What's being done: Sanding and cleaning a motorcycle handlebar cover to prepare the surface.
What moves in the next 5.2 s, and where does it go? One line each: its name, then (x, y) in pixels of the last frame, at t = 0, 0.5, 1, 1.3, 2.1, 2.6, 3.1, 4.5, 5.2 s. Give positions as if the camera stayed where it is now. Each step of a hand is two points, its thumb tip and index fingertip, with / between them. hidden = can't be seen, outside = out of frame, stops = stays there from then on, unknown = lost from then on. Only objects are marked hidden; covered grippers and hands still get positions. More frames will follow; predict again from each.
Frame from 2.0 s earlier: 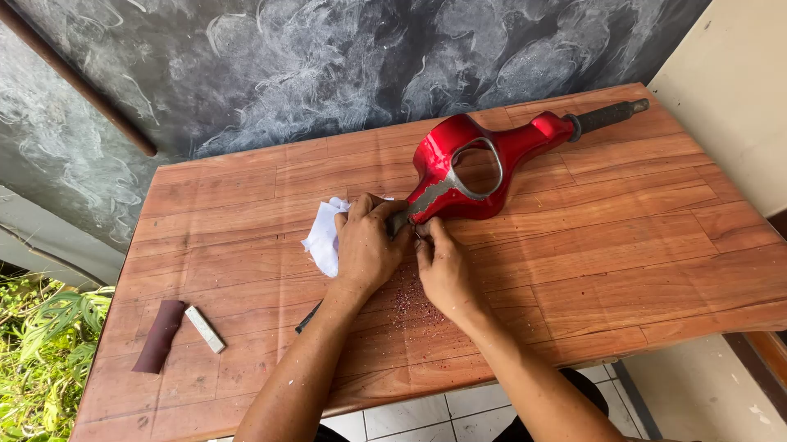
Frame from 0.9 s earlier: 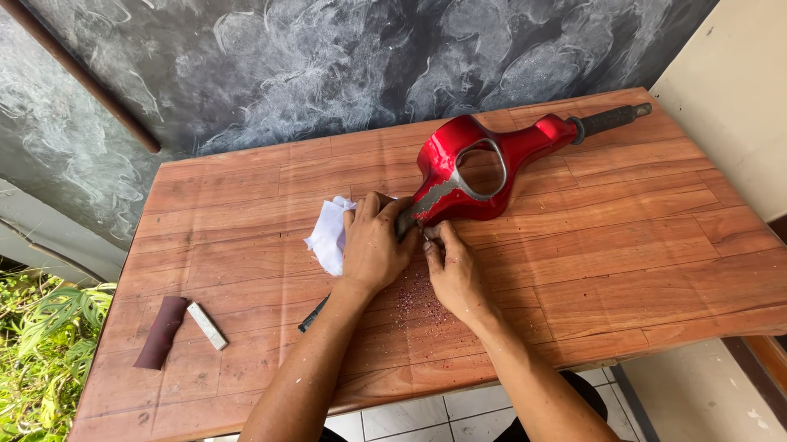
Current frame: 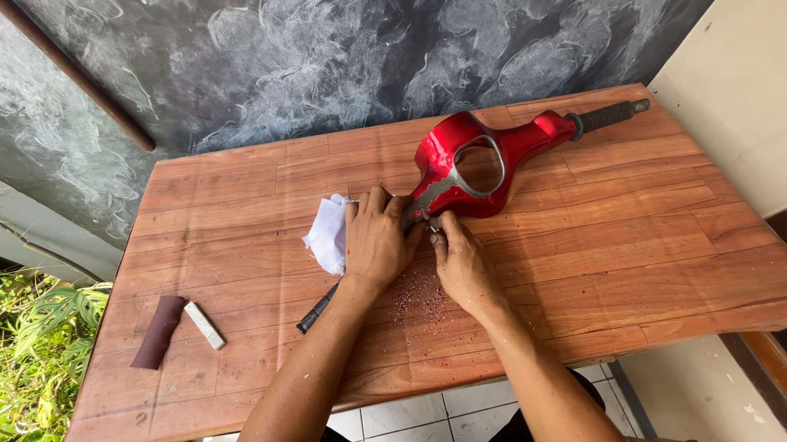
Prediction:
small scraper knife with orange handle: (433, 227) (426, 236) (430, 226) (426, 230) (422, 232) (420, 237) (420, 239) (448, 215) (442, 240)
left hand: (423, 230)/(405, 207) (413, 231)/(408, 203) (420, 229)/(410, 204) (415, 231)/(408, 205) (411, 229)/(408, 205) (410, 231)/(407, 209) (411, 235)/(407, 209) (423, 241)/(405, 189) (412, 232)/(393, 182)
right hand: (441, 236)/(432, 228) (431, 236)/(424, 230) (436, 232)/(430, 226) (429, 236)/(422, 229) (425, 236)/(420, 229) (425, 236)/(418, 229) (424, 242)/(419, 236) (451, 221)/(448, 210) (434, 248)/(427, 232)

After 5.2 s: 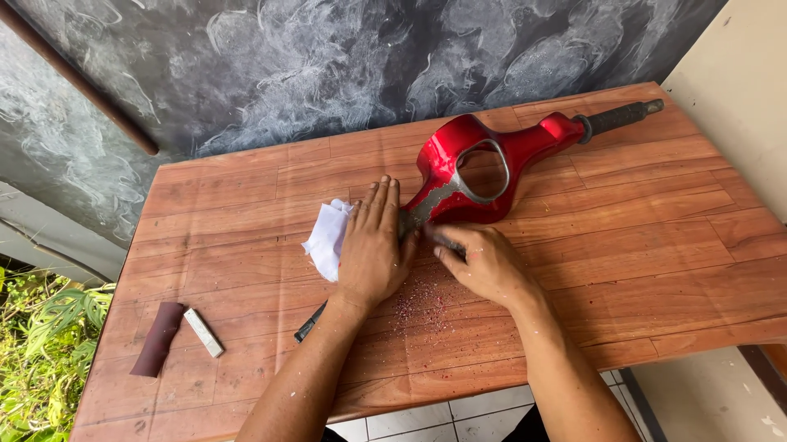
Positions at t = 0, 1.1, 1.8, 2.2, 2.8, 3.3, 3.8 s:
small scraper knife with orange handle: (445, 242) (490, 202) (490, 201) (495, 193) (441, 233) (438, 235) (446, 228)
left hand: (415, 233)/(395, 182) (458, 269)/(443, 262) (447, 271)/(438, 213) (435, 215)/(449, 173) (430, 235)/(441, 191) (427, 234)/(435, 190) (433, 226)/(432, 193)
right hand: (437, 250)/(430, 234) (487, 205)/(487, 196) (486, 207)/(489, 193) (496, 202)/(491, 180) (447, 236)/(431, 215) (448, 242)/(438, 235) (452, 232)/(443, 227)

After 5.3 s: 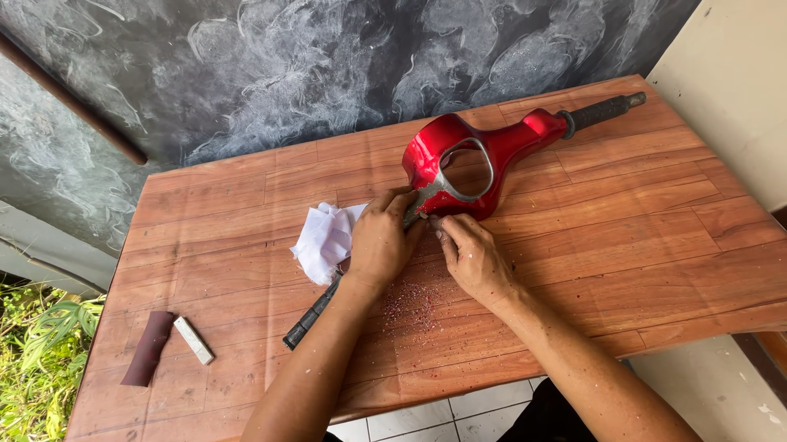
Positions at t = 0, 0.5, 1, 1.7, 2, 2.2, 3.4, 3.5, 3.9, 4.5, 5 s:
small scraper knife with orange handle: (435, 228) (432, 228) (438, 219) (437, 221) (431, 231) (441, 221) (450, 218) (450, 217) (452, 217) stops
left hand: (421, 224)/(415, 196) (420, 226)/(415, 197) (424, 218)/(415, 195) (421, 221)/(415, 198) (418, 228)/(418, 201) (424, 219)/(414, 201) (435, 213)/(415, 195) (435, 213)/(416, 196) (439, 211)/(419, 193) (444, 207)/(430, 180) (439, 209)/(427, 181)
right hand: (442, 230)/(432, 227) (439, 232)/(429, 231) (445, 226)/(438, 221) (444, 229)/(432, 222) (438, 236)/(425, 228) (449, 229)/(439, 220) (456, 225)/(446, 217) (456, 224)/(446, 216) (456, 224)/(451, 215) stops

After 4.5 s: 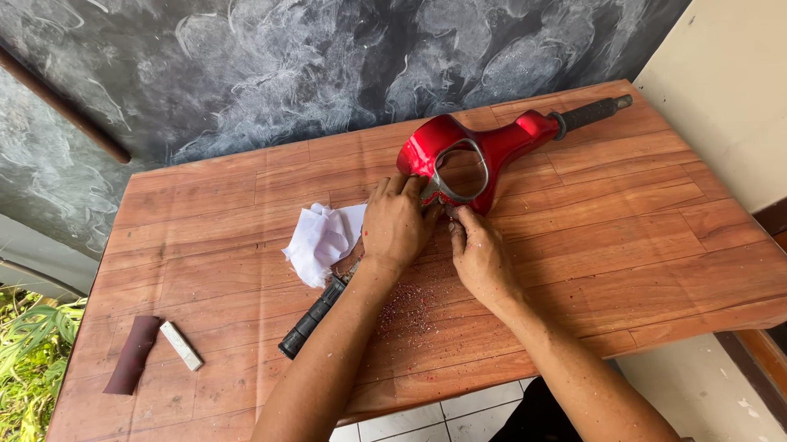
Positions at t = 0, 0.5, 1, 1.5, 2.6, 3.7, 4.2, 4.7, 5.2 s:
small scraper knife with orange handle: (449, 217) (449, 218) (444, 216) (452, 210) (450, 202) (471, 196) (475, 236) (461, 198) (451, 195)
left hand: (437, 211)/(423, 184) (432, 212)/(420, 185) (429, 210)/(424, 182) (440, 207)/(419, 186) (428, 217)/(422, 184) (474, 253)/(454, 258) (444, 243)/(437, 236) (426, 232)/(418, 188) (431, 235)/(422, 191)
right hand: (454, 223)/(447, 214) (453, 225)/(446, 218) (449, 223)/(440, 218) (459, 219)/(451, 209) (461, 214)/(448, 206) (475, 205)/(471, 196) (456, 240)/(457, 232) (471, 205)/(469, 195) (460, 201)/(460, 198)

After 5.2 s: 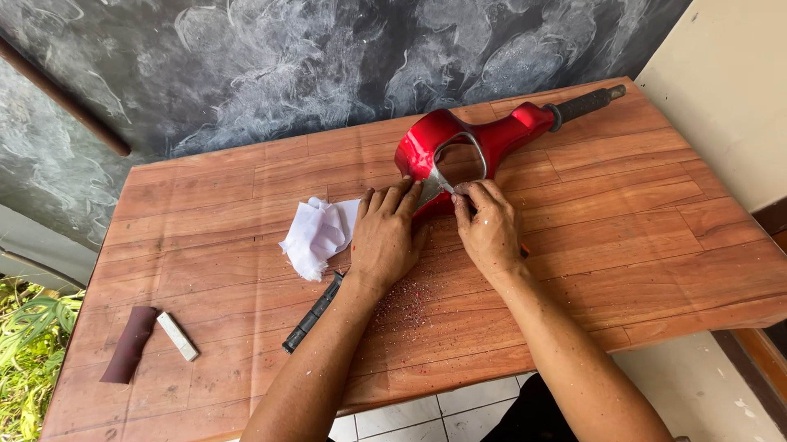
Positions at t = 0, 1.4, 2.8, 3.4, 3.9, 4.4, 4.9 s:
small scraper knife with orange handle: (449, 189) (411, 226) (402, 218) (399, 215) (398, 214) (402, 226) (396, 227)
left hand: (428, 229)/(420, 184) (383, 267)/(393, 202) (363, 248)/(368, 231) stops
right hand: (457, 195)/(457, 192) (419, 229)/(417, 223) (385, 222)/(378, 217) (383, 218)/(378, 212) (385, 222)/(381, 219) (382, 227)/(376, 222) (380, 228)/(377, 223)

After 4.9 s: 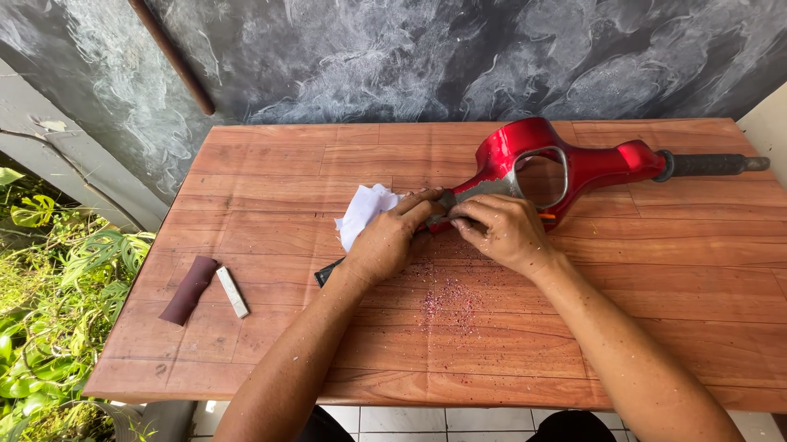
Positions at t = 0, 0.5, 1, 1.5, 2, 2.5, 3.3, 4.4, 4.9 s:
small scraper knife with orange handle: (470, 220) (470, 222) (470, 224) (468, 227) (469, 227) (469, 226) (494, 215) (477, 210) (475, 215)
right hand: (454, 218)/(451, 213) (455, 223)/(452, 218) (456, 223)/(456, 221) (453, 229)/(454, 227) (451, 228)/(453, 227) (452, 228)/(448, 226) (452, 228)/(445, 228) (460, 208)/(457, 201) (460, 210)/(455, 202)

